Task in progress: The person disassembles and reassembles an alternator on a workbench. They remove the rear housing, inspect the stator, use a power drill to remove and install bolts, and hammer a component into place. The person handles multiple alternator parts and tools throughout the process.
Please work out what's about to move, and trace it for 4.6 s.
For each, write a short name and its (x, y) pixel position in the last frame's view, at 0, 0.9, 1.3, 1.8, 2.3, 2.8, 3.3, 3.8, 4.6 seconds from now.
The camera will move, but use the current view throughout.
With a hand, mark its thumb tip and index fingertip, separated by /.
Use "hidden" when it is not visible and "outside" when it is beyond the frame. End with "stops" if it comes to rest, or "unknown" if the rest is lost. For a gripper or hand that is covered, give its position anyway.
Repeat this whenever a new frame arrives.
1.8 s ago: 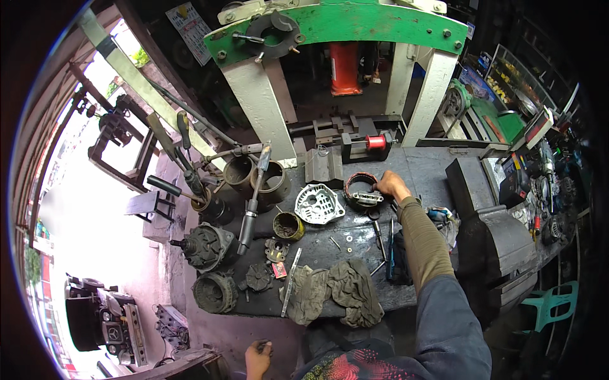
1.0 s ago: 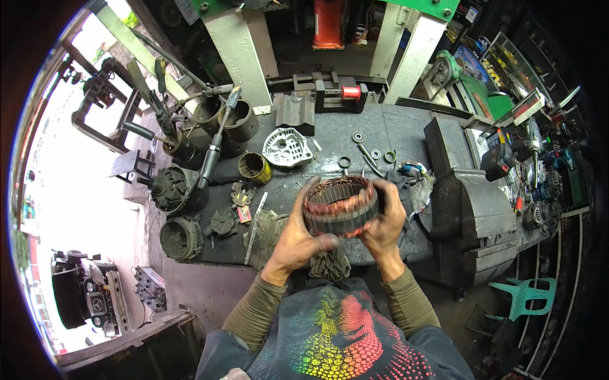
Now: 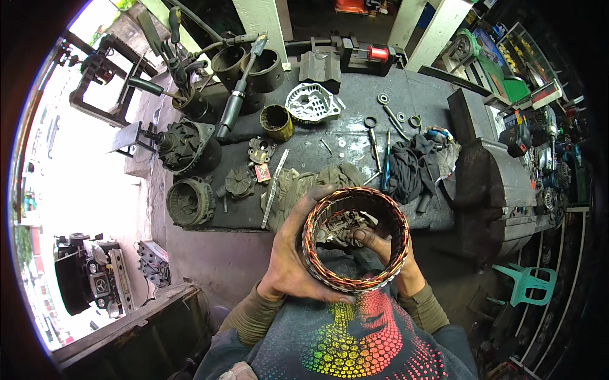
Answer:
copper-wound alternator stator with rectifier: (356, 240) (341, 199) (341, 212) (339, 212) (340, 212) (341, 218) (341, 227) (341, 229) (347, 226)
left hand: (350, 300)/(325, 185) (293, 188)/(338, 197) (296, 210)/(339, 222) (310, 220)/(333, 229) (308, 209)/(346, 231) (306, 212)/(349, 240) (304, 220)/(349, 244) (311, 219)/(349, 247) (314, 214)/(353, 244)
right hand: (356, 232)/(361, 196) (374, 236)/(376, 181) (367, 242)/(370, 194) (370, 249)/(372, 199) (363, 237)/(370, 201) (363, 236)/(369, 207) (361, 239)/(368, 216) (364, 229)/(362, 225) (364, 231)/(371, 218)

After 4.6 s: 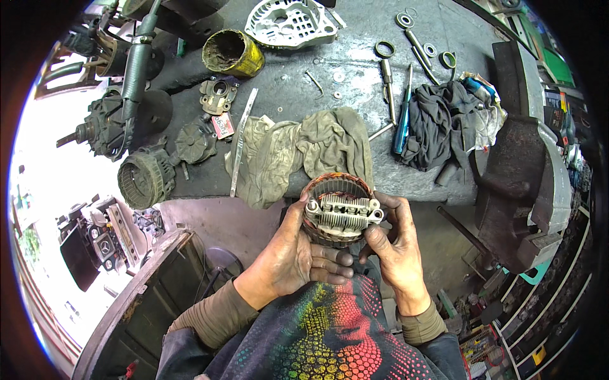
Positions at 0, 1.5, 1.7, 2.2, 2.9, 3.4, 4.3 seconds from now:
copper-wound alternator stator with rectifier: (341, 209) (339, 246) (338, 258) (333, 275) (353, 272) (351, 244) (325, 181)
left hand: (292, 194)/(348, 229) (297, 237)/(333, 218) (299, 242)/(333, 217) (318, 243)/(289, 194) (322, 235)/(308, 176) (327, 228)/(312, 161) (318, 209)/(312, 194)
right hand: (363, 227)/(375, 195) (373, 296)/(406, 193) (370, 295)/(409, 193) (418, 302)/(409, 179) (404, 287)/(405, 187) (401, 253)/(393, 180) (341, 184)/(356, 148)

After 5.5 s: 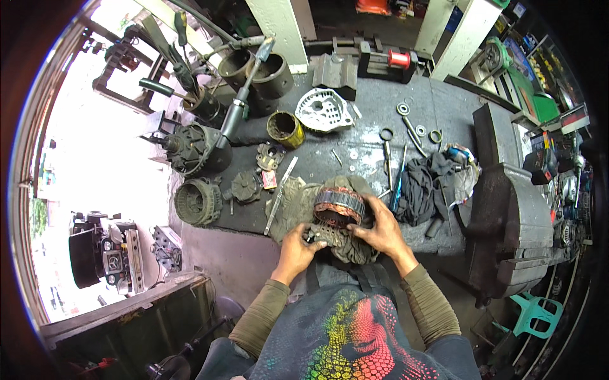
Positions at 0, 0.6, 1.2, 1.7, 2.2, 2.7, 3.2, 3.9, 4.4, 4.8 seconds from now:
left hand: (326, 243)/(313, 228) (327, 239)/(315, 223) (289, 245)/(282, 235) (299, 268)/(294, 261) (303, 209)/(296, 174) (308, 193)/(312, 179) (324, 213)/(315, 175) (306, 300)/(305, 291) (256, 262)/(258, 264) (147, 169)/(156, 177)
right hand: (350, 227)/(361, 193) (356, 222)/(366, 189) (386, 285)/(390, 282) (367, 262)/(369, 246) (393, 288)/(390, 295) (398, 287)/(396, 285) (397, 284)/(399, 279) (391, 268)/(394, 274) (368, 276)/(373, 278) (333, 270)/(337, 268)

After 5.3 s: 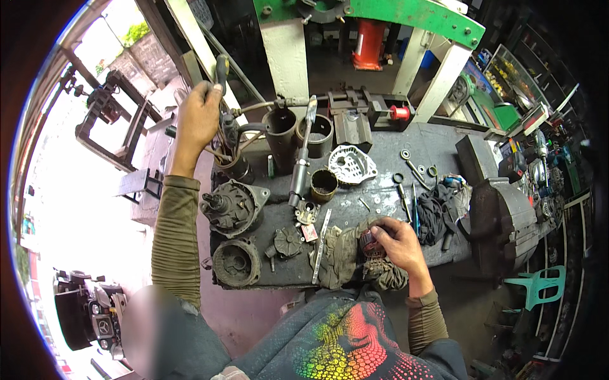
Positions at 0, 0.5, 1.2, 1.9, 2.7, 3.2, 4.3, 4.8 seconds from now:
red matchbox: (309, 232) (309, 232) (310, 232) (315, 234) (333, 244) (337, 267) (253, 250) (187, 216)
wooden matchstick: hidden hidden hidden hidden hidden (334, 250) (295, 208) hidden
left hand: (219, 85)/(214, 100) (222, 107)/(226, 121) (286, 252)/(290, 262) (302, 260)/(308, 260) (326, 245)/(333, 231) (323, 258)/(339, 261) (240, 232)/(266, 224) (173, 228)/(205, 195)
right hand: (370, 231)/(369, 232) (322, 249)/(320, 240) (315, 248)/(312, 228) (317, 245)/(321, 221) (336, 262)/(339, 248) (351, 259)/(341, 250) (303, 214)/(289, 191) (258, 111)/(255, 100)

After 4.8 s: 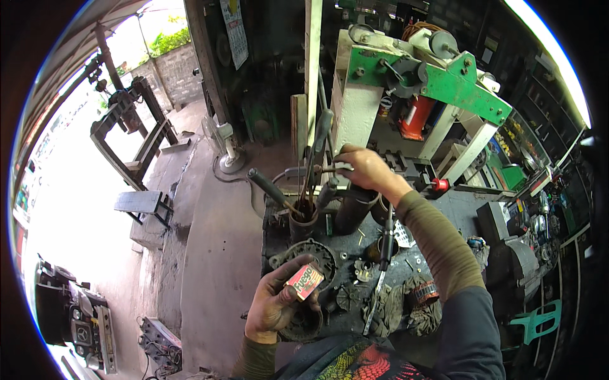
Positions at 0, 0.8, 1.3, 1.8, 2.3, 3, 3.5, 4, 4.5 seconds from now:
red matchbox: (304, 281) (296, 270) (296, 270) (308, 267) (305, 265) stops
left hand: (287, 293)/(307, 257) (285, 280)/(293, 250) (286, 282)/(293, 253) (297, 280)/(307, 249) (294, 278)/(303, 247) stops
right hand: (341, 174)/(337, 161) (318, 175)/(319, 170) (321, 177)/(321, 171) (330, 176)/(334, 172) (334, 174)/(337, 171) (342, 176)/(338, 170) (341, 173)/(342, 170) (339, 175)/(338, 171) (333, 175)/(332, 168)

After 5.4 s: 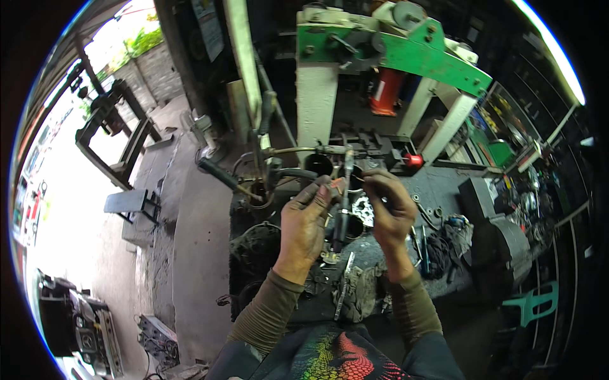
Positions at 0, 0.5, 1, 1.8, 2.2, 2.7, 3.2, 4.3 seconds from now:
red matchbox: (335, 187) (341, 181) (333, 210) (339, 274) (331, 280) (355, 252) hidden (397, 270)
wooden matchstick: (359, 179) (361, 160) (353, 151) hidden hidden hidden hidden hidden
left hand: (321, 186)/(330, 179) (331, 179)/(335, 172) (334, 215)/(331, 201) (349, 278)/(347, 266) (340, 283)/(332, 271) (366, 262)/(354, 250) (401, 239)/(389, 213) (273, 149)/(272, 148)
right hand: (369, 189)/(368, 179) (367, 163)/(368, 156) (356, 158)/(357, 153) (476, 217)/(466, 210) (419, 200)/(416, 195) (422, 187)/(423, 180) (390, 244)/(388, 212) (398, 289)/(399, 258)

